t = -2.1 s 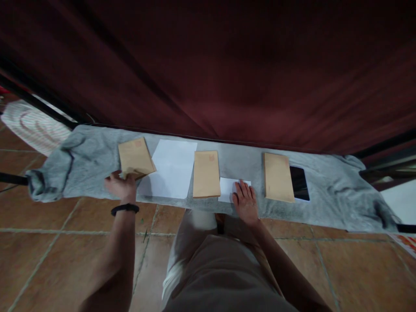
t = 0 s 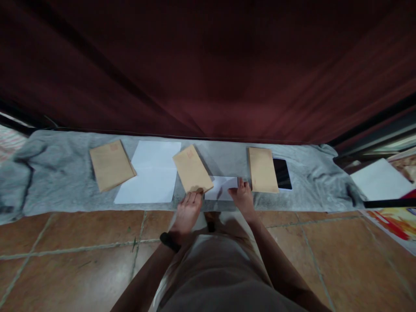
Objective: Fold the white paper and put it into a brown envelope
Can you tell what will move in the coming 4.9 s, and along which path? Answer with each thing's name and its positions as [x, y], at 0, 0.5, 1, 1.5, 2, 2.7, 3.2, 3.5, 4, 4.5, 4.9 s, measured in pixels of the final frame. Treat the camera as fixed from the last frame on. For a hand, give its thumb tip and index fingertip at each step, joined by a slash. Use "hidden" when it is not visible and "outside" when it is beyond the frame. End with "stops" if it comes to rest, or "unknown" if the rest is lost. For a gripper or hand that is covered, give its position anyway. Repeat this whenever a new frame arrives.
folded white paper: [222, 187] [224, 187] [245, 187] [237, 195] [236, 197] [240, 189] [236, 191] [235, 194] [229, 191] stops
brown envelope: [192, 170] [192, 172] [194, 177] [193, 177] [194, 181] [194, 181] [194, 182] [194, 183] [195, 184] [195, 184] [196, 187]
left hand: [199, 200]/[201, 200] [204, 190]/[209, 187] [219, 195]/[223, 188] [198, 199]/[215, 175] [202, 197]/[218, 177] [203, 196]/[216, 172] [203, 195]/[214, 171] [204, 197]/[213, 173] [206, 199]/[216, 175] [206, 200]/[216, 175] [206, 204]/[216, 178]
right hand: [232, 189]/[238, 178] [235, 189]/[234, 187] [257, 191]/[255, 187] [249, 198]/[246, 197] [247, 201]/[244, 199] [252, 192]/[248, 192] [249, 194]/[244, 193] [246, 196]/[243, 200] [236, 194]/[234, 197] [226, 191]/[224, 194] [232, 194]/[233, 197]

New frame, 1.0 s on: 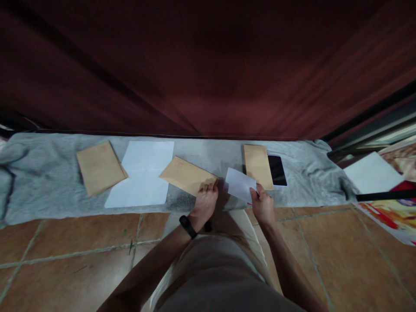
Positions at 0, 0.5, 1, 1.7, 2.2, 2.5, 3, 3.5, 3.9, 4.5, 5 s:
folded white paper: [240, 185] [232, 194] [231, 196] [235, 188] [231, 189] [230, 193] [224, 190] [221, 188] [223, 189] [224, 187] [228, 181]
brown envelope: [188, 177] [188, 177] [188, 181] [188, 181] [188, 182] [188, 183] [189, 184] [190, 183] [191, 187] stops
left hand: [214, 195]/[218, 187] [193, 200]/[210, 174] [197, 197]/[212, 176] [198, 196]/[210, 171] [197, 195]/[208, 171] [198, 197]/[207, 172] [201, 199]/[210, 174] [201, 200]/[210, 174] [201, 204]/[211, 178] [202, 202]/[210, 174] [204, 201]/[211, 175]
right hand: [252, 189]/[250, 185] [243, 197]/[241, 196] [242, 199]/[239, 197] [247, 191]/[243, 191] [244, 192]/[239, 191] [241, 195]/[238, 198] [231, 192]/[229, 196] [221, 191]/[219, 194] [228, 193]/[228, 196] [231, 192]/[231, 195] [222, 191]/[218, 192]

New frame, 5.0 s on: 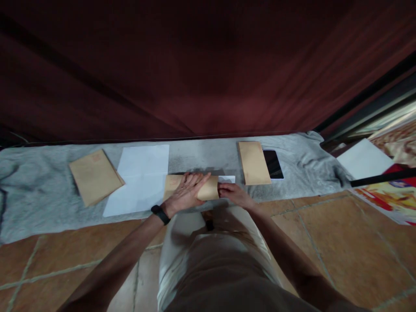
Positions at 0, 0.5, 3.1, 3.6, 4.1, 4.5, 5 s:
brown envelope: [192, 187] [191, 189] [202, 203] [199, 199] [188, 190] [187, 186] [181, 186]
left hand: [204, 201]/[209, 174] [202, 202]/[209, 177] [190, 213]/[203, 190] [188, 212]/[197, 187] [181, 202]/[185, 178] [177, 199]/[180, 175] [172, 199]/[174, 174]

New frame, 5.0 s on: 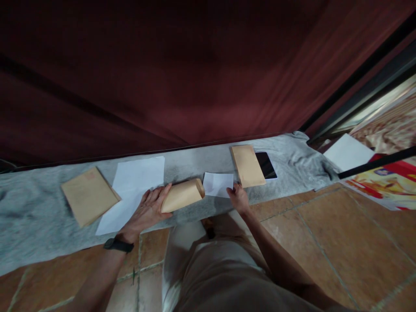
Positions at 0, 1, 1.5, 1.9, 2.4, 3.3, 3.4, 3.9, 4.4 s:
brown envelope: [179, 196] [178, 197] [182, 198] [185, 199] [189, 196] [192, 196] [192, 195] stops
left hand: [171, 210]/[170, 185] [172, 210]/[172, 185] [176, 212]/[177, 185] [179, 215]/[180, 186] [184, 211]/[183, 183] [187, 212]/[189, 185] [187, 212]/[190, 184] [190, 210]/[192, 184] [194, 208]/[193, 185]
right hand: [229, 189]/[230, 186] [229, 192]/[229, 196] [216, 193]/[218, 200] [210, 195]/[211, 203] [210, 194]/[209, 202] [209, 191]/[208, 197] unknown

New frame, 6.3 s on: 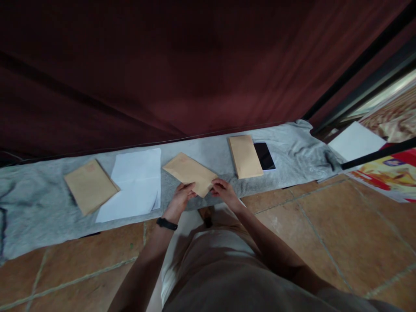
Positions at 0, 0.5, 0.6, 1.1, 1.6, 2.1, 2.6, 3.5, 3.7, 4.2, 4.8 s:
brown envelope: [190, 174] [189, 174] [190, 173] [195, 177] [196, 176] [195, 174] [195, 174] [195, 174] [195, 174] [197, 171] [198, 171]
left hand: [197, 184]/[193, 183] [192, 181]/[192, 182] [192, 181]/[192, 181] [187, 179]/[184, 176] [194, 184]/[193, 174] [199, 198]/[202, 196] [205, 208]/[211, 196] [198, 206]/[206, 195] [197, 205]/[204, 196] [202, 203]/[208, 192] [210, 206]/[208, 191]
right hand: [213, 185]/[212, 184] [214, 187]/[212, 185] [216, 187]/[213, 185] [207, 192]/[201, 185] [216, 193]/[207, 186] [214, 190]/[211, 190] [214, 188]/[208, 187] [214, 189]/[210, 181] [213, 184]/[212, 179] [214, 181]/[212, 175] [192, 172]/[184, 168]

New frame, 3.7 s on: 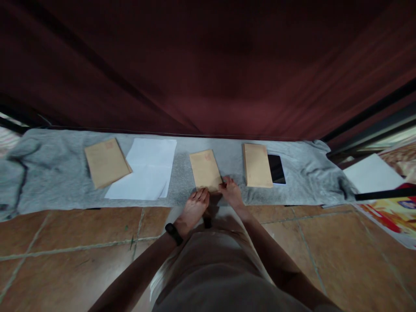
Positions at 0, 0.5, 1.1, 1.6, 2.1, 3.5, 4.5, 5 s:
brown envelope: [206, 172] [209, 169] [209, 170] [209, 169] [209, 169] [209, 170] [210, 169] [218, 160]
left hand: [203, 203]/[211, 195] [208, 201]/[215, 192] [215, 206]/[216, 191] [214, 206]/[215, 191] [214, 206]/[215, 191] [213, 205]/[216, 190] [204, 189]/[198, 178] [210, 183]/[208, 177]
right hand: [221, 186]/[220, 180] [223, 182]/[222, 177] [202, 169]/[196, 164] [203, 180]/[194, 173] [205, 160]/[201, 153] [216, 203]/[217, 190] [216, 199]/[218, 186] [224, 185]/[219, 183]

